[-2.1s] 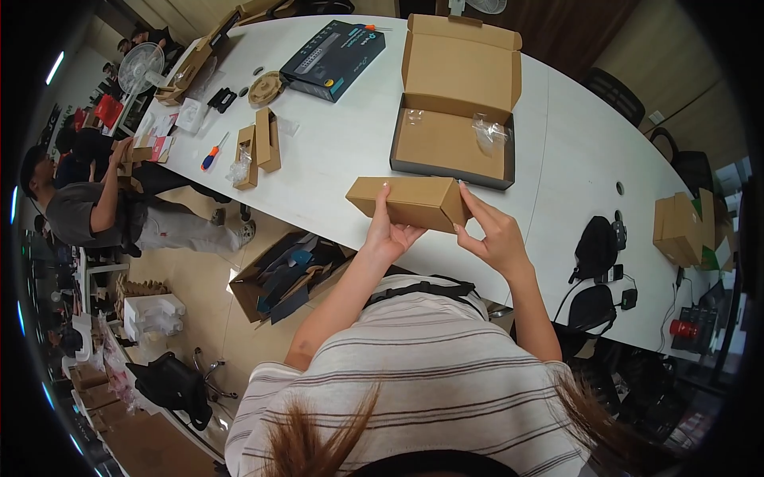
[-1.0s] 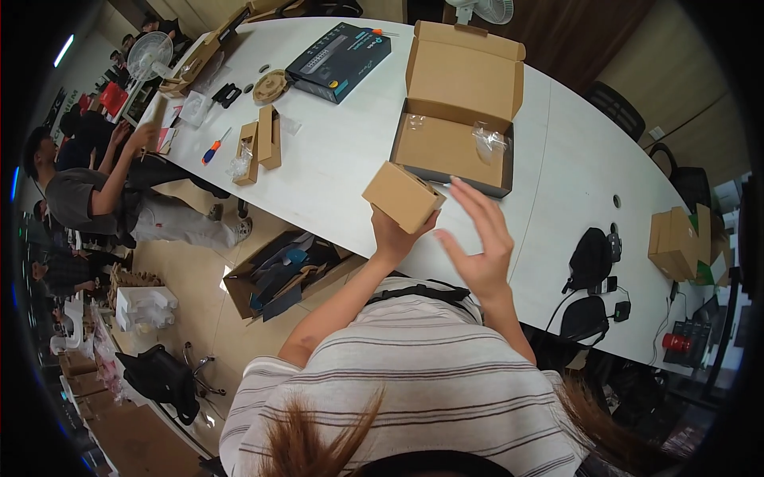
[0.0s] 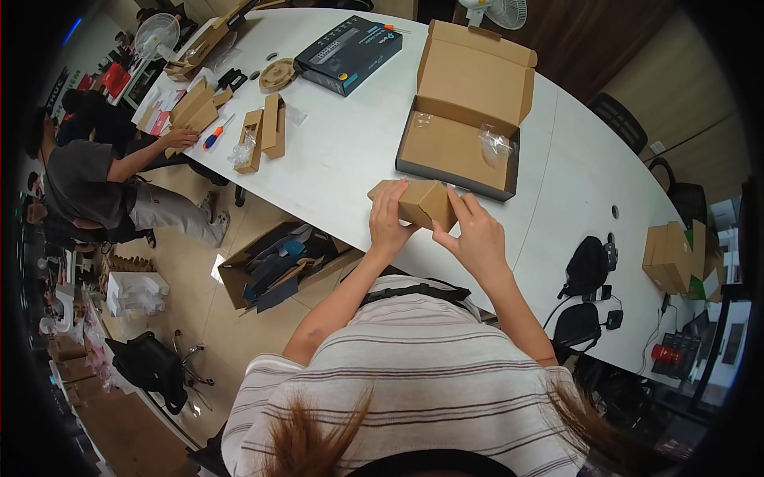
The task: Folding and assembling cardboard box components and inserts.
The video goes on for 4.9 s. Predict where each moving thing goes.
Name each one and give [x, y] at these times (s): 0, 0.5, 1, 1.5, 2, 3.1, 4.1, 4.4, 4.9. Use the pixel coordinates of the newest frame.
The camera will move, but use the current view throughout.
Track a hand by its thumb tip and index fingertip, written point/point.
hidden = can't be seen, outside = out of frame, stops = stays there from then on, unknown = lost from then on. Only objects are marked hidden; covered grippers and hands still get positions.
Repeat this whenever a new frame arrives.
long narrow brown cardboard box: [414, 203] [402, 203] [399, 212] [398, 214] [400, 211] [426, 208] [431, 220] [438, 233] [430, 208]
left hand: [420, 219]/[405, 183] [405, 222]/[401, 185] [401, 231]/[404, 194] [396, 231]/[401, 196] [398, 227]/[402, 193] [420, 229]/[418, 190] [422, 240]/[424, 203] [420, 248]/[430, 210] [418, 231]/[418, 193]
right hand: [437, 225]/[451, 191] [438, 220]/[448, 182] [437, 226]/[447, 189] [438, 229]/[446, 195] [437, 227]/[447, 192] [459, 217]/[471, 194] [462, 215]/[452, 197] [462, 204]/[451, 193] [457, 227]/[452, 201]

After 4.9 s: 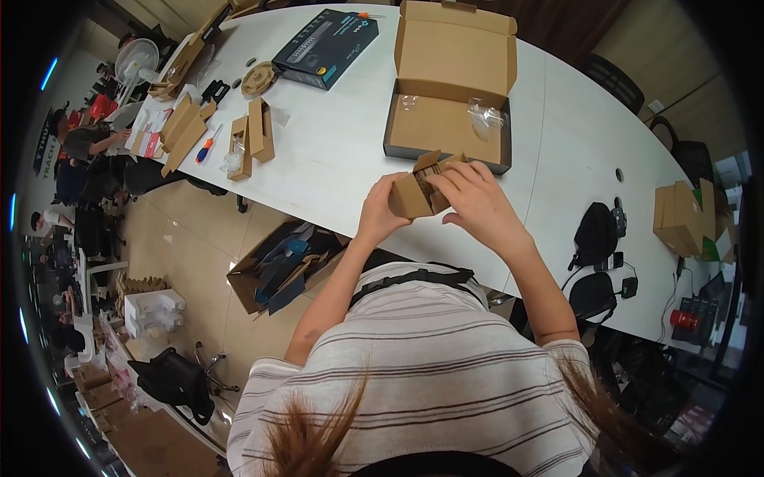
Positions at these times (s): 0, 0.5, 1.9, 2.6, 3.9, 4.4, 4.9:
long narrow brown cardboard box: [418, 191] [392, 172] [382, 174] [384, 161] [430, 180] [444, 195] [443, 200]
stack of flat cardboard inserts: hidden hidden hidden [418, 168] [428, 178] [441, 195] [440, 199]
left hand: [412, 216]/[405, 176] [408, 197]/[385, 171] [351, 166]/[386, 164] [340, 156]/[375, 146] [442, 211]/[417, 173] [438, 226]/[423, 186] [437, 229]/[422, 191]
right hand: [447, 207]/[437, 180] [422, 182]/[421, 159] [432, 165]/[456, 136] [449, 167]/[446, 147] [466, 221]/[472, 212] [422, 229]/[437, 200] [417, 239]/[434, 206]

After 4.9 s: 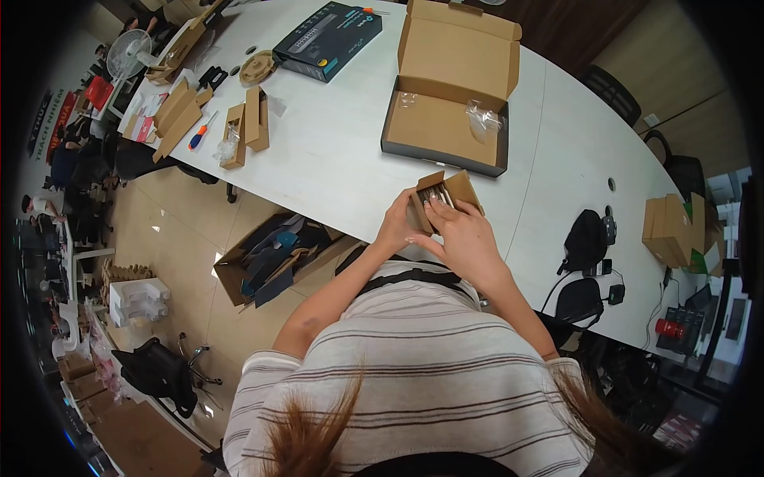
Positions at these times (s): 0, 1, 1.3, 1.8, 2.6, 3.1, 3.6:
long narrow brown cardboard box: [441, 199] [396, 174] [380, 156] [386, 141] [385, 135] [381, 143] [379, 142]
stack of flat cardboard inserts: [438, 198] [437, 177] [437, 171] [431, 162] [420, 160] [404, 170] hidden
left hand: [432, 228]/[419, 189] [418, 197]/[393, 170] [342, 144]/[369, 144] [339, 130]/[375, 135] [341, 118]/[380, 126] [345, 128]/[384, 129] [328, 126]/[368, 116]
right hand: [415, 236]/[433, 205] [449, 210]/[456, 186] [505, 191]/[509, 180] [443, 186]/[450, 154] [434, 184]/[445, 146] [423, 198]/[430, 159] [420, 216]/[416, 182]

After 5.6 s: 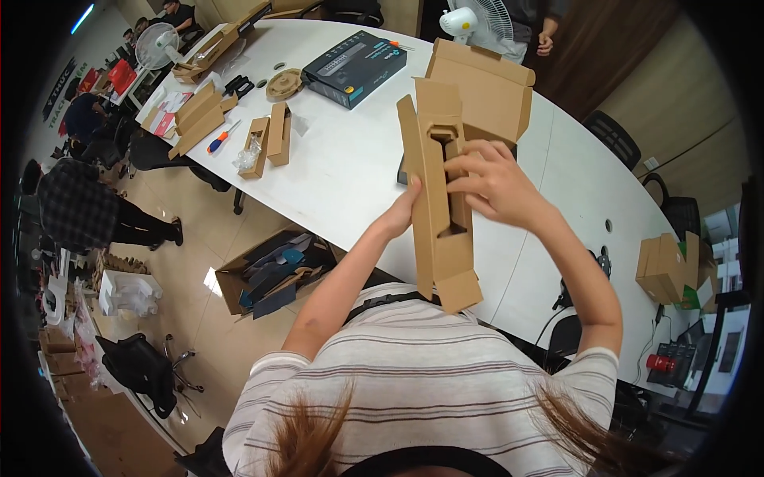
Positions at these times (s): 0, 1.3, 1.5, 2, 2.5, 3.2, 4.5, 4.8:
long narrow brown cardboard box: [441, 193] [441, 184] [427, 169] [435, 192] [424, 191] [438, 208] [359, 185] [367, 174]
stack of flat cardboard inserts: hidden hidden hidden hidden hidden hidden [426, 205] [449, 197]
left hand: [412, 175]/[439, 173] [440, 189]/[432, 167] [441, 198]/[432, 167] [437, 220]/[432, 193] [428, 208]/[417, 187] [429, 234]/[412, 198] [333, 168]/[356, 184] [341, 157]/[365, 178]
right hand: [468, 192]/[454, 183] [453, 185]/[442, 157] [446, 185]/[436, 152] [453, 199]/[452, 185] [429, 189]/[443, 174] [426, 235]/[440, 219] [424, 226]/[438, 194] [420, 210]/[430, 182]

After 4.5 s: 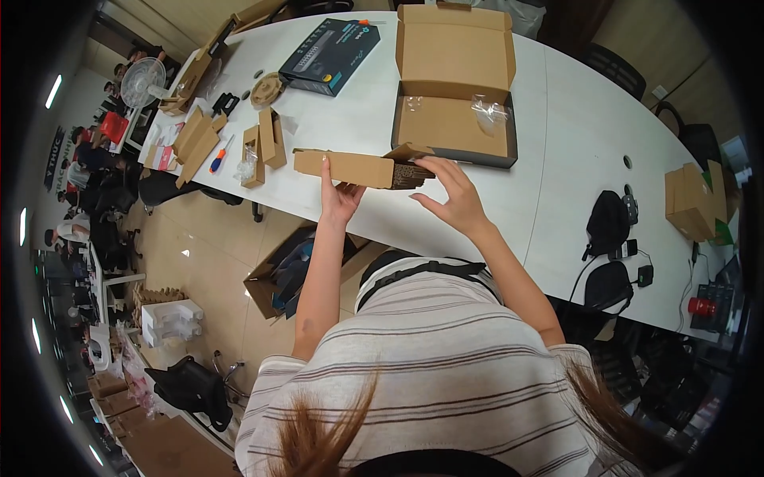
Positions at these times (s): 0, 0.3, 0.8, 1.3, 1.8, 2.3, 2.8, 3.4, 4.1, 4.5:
long narrow brown cardboard box: [352, 169] [356, 157] [304, 151] [314, 171] [332, 174] [374, 149] [395, 137] [409, 123] [421, 124] [397, 118]
stack of flat cardboard inserts: [407, 176] [414, 164] [445, 188] [499, 170] [480, 207] [477, 232] stops
left hand: [320, 159]/[350, 168] [323, 147]/[356, 161] [273, 166]/[308, 163] [277, 167]/[310, 149] [308, 173]/[327, 163] [351, 153]/[364, 141] [355, 143]/[391, 129] [361, 129]/[400, 116] [374, 121]/[404, 110] [402, 135]/[399, 122]
right hand: [415, 197]/[421, 162] [407, 182]/[410, 151] [495, 233]/[509, 199] [539, 206]/[552, 193] [503, 230]/[510, 230] [472, 181]/[476, 165] [427, 205]/[431, 157] [436, 185]/[440, 162] [443, 178]/[443, 168] [462, 181]/[444, 141]

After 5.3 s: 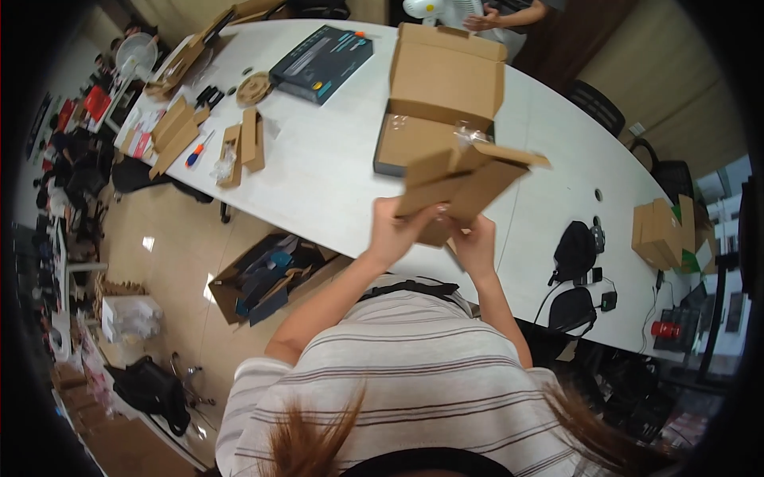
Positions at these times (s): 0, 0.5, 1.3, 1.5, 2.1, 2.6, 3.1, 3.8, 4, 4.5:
long narrow brown cardboard box: [460, 191] [464, 218] [377, 229] [377, 231] [367, 210] [365, 204] [388, 189] [356, 203] [327, 232] [310, 251]
stack of flat cardboard inserts: [457, 248] [457, 248] [455, 232] [451, 236] [396, 217] [363, 227] [373, 213] [354, 230] [328, 253] [323, 268]
left hand: [439, 209]/[442, 200] [423, 229]/[428, 215] [372, 229]/[365, 225] [372, 233]/[366, 231] [377, 219]/[391, 217] [358, 218]/[364, 216] [347, 206]/[369, 203] [327, 232]/[352, 221] [300, 265]/[328, 247] [304, 277]/[318, 269]
right hand: [441, 221]/[444, 212] [443, 229]/[445, 214] [452, 256]/[473, 241] [450, 257]/[468, 242] [398, 233]/[401, 219] [417, 220]/[418, 200] [402, 234]/[414, 208] [378, 261]/[386, 229] [337, 271]/[345, 244] [311, 274]/[312, 255]

